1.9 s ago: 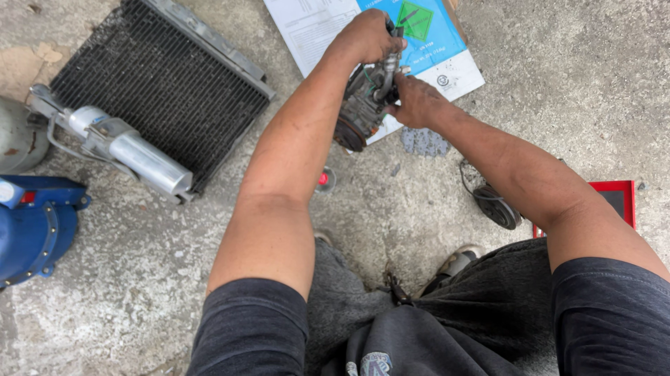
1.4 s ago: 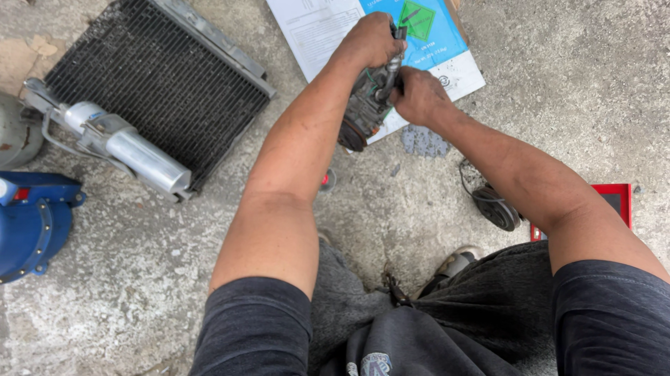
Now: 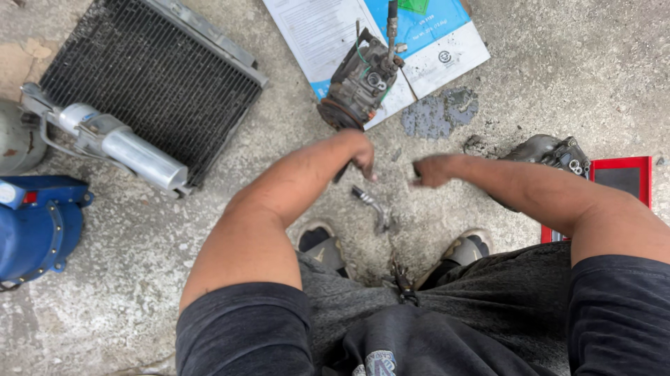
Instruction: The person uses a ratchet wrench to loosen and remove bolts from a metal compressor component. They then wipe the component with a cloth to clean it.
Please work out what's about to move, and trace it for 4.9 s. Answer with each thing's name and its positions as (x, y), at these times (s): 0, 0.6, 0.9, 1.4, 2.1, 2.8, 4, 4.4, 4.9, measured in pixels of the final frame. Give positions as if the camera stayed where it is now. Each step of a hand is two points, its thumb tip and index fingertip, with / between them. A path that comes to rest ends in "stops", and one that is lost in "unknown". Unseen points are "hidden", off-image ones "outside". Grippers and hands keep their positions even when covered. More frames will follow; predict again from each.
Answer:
thin dark metal pipe fitting with hose stub: (393, 31) (396, 16) (397, 38) (400, 28) (397, 22) (398, 34) (397, 21) stops
black socket: (417, 169) (403, 64) (406, 64) hidden hidden (404, 64) hidden hidden hidden
left hand: (377, 176)/(363, 172) (408, 17)/outside (408, 16)/outside (410, 16)/outside (407, 16)/outside (408, 14)/outside stops
right hand: (408, 182)/(418, 174) (403, 68)/(406, 56) (396, 69)/(414, 60) (399, 75)/(408, 56) (402, 76)/(407, 57) (400, 77)/(409, 52) (400, 77)/(403, 57) (406, 75)/(405, 55) (408, 73)/(403, 56)

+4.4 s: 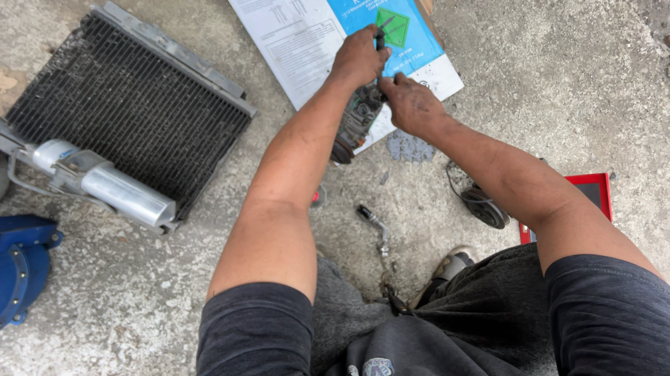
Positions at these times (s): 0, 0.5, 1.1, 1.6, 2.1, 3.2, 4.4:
thin dark metal pipe fitting with hose stub: (380, 56) (379, 54) (381, 70) (381, 73) (381, 73) (381, 72) (421, 122)
black socket: hidden hidden (407, 104) (392, 96) (392, 98) (388, 103) (445, 136)
left hand: (395, 47)/(381, 27) (394, 46)/(380, 23) (397, 45)/(382, 30) (400, 45)/(384, 37) (402, 44)/(381, 33) (405, 41)/(383, 31) (443, 113)/(431, 104)
right hand: (391, 104)/(389, 86) (393, 103)/(388, 87) (393, 88)/(396, 99) (373, 100)/(389, 98) (374, 100)/(388, 99) (373, 105)/(387, 97) (442, 142)/(448, 140)

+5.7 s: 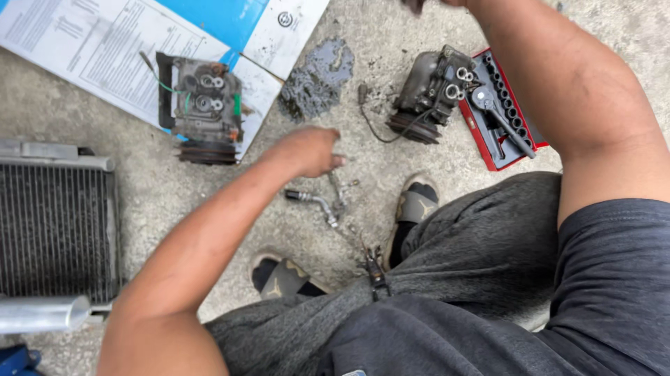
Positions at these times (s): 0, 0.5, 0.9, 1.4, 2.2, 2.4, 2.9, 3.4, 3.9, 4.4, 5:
black socket: hidden hidden outside (326, 2) hidden hidden hidden hidden hidden hidden (352, 106)
pink, blue and yellow cloth: hidden hidden hidden hidden hidden hidden hidden hidden outside (177, 122) (201, 103)
left hand: (342, 163)/(332, 140) (209, 156)/(183, 106) (213, 325)/(203, 334) outside (365, 351)/(362, 348) (359, 331)/(351, 322) (312, 279)/(301, 274) (323, 282)/(307, 276) outside (184, 122)/(180, 109) (233, 116)/(222, 104)
right hand: (389, 33)/(394, 34) (431, 15)/(439, 18) outside (315, 16)/(318, 24) (282, 82)/(287, 88) (280, 92)/(285, 94) (297, 118)/(291, 97) (298, 126)/(289, 107) (298, 102)/(298, 87) (262, 56)/(271, 65) (326, 123)/(334, 112)

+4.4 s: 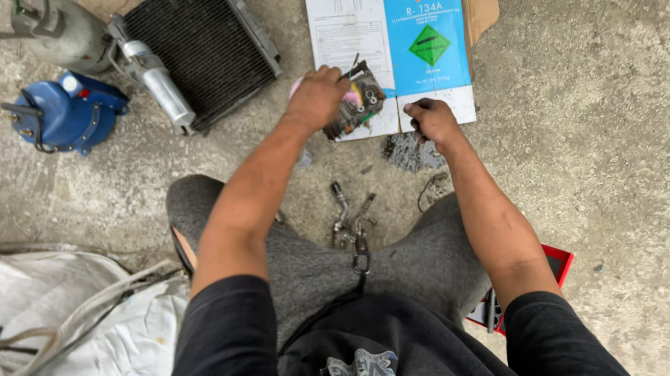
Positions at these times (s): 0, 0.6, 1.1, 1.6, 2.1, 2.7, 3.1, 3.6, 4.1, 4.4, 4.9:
black socket: hidden (418, 171) (406, 165) (399, 171) (398, 166) (394, 171) (393, 174) (392, 173) (397, 167) (382, 167) (383, 169)
pink, blue and yellow cloth: (337, 94) (351, 96) (354, 83) (334, 91) (342, 87) (326, 89) (362, 89) (328, 86) (285, 79) (326, 76) (331, 71)
left hand: (341, 97)/(345, 90) (358, 118)/(360, 107) (348, 103)/(356, 94) (350, 112)/(347, 100) (352, 114)/(356, 107) (321, 96)/(318, 77) (361, 103)/(370, 88) (360, 106)/(362, 86) (327, 96)/(324, 87) (347, 93)/(345, 80) (359, 103)/(359, 102)
right hand: (407, 110)/(406, 118) (403, 169)/(411, 170) (390, 165)/(397, 164) (382, 170)/(393, 169) (380, 166)/(390, 167) (375, 169)/(387, 168) (374, 173)/(387, 171) (372, 173)/(385, 169) (377, 166)/(390, 165) (362, 165)/(376, 162) (364, 167)/(379, 164)

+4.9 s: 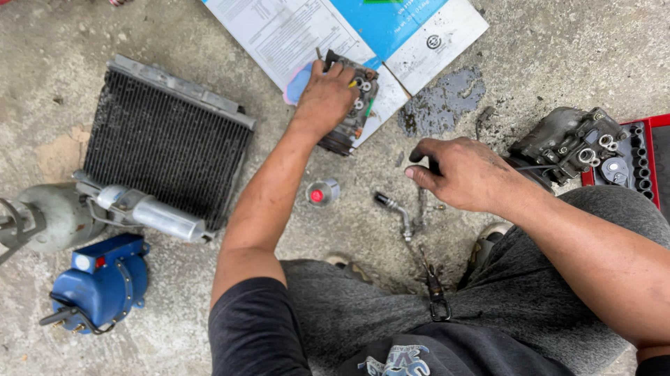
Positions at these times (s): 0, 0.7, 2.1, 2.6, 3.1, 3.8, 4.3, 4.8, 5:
black socket: (434, 165) (440, 146) (401, 190) stops
pink, blue and yellow cloth: (300, 86) (286, 138) (389, 68) (360, 105) (372, 109) (384, 105) (365, 77) (378, 79) (378, 68)
left hand: (350, 100)/(348, 97) (319, 117)/(307, 111) (356, 117)/(347, 69) stops
right hand: (409, 174)/(420, 156) (422, 156)/(431, 149) (383, 98)/(379, 90) (353, 97)/(356, 89) (366, 106)/(380, 100) (378, 100)/(386, 94) (389, 96)/(364, 84) (399, 97)/(385, 94) (392, 84)/(376, 76)

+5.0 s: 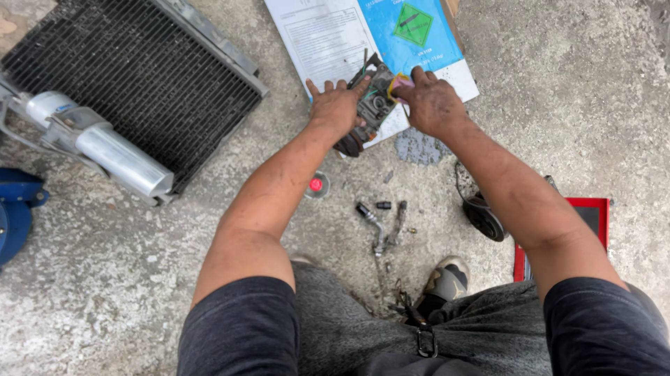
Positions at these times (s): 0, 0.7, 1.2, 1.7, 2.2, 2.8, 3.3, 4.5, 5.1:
pink, blue and yellow cloth: (400, 88) (387, 97) (382, 96) (397, 92) (406, 90) (398, 128) (421, 128) (425, 87) (408, 141)
right hand: (409, 106)/(395, 94) (396, 113)/(383, 101) (390, 112)/(382, 103) (405, 106)/(400, 98) (381, 110)/(380, 96) (379, 101)/(388, 95) (404, 96)/(403, 89) (385, 105)/(388, 93) (389, 100)/(398, 96)

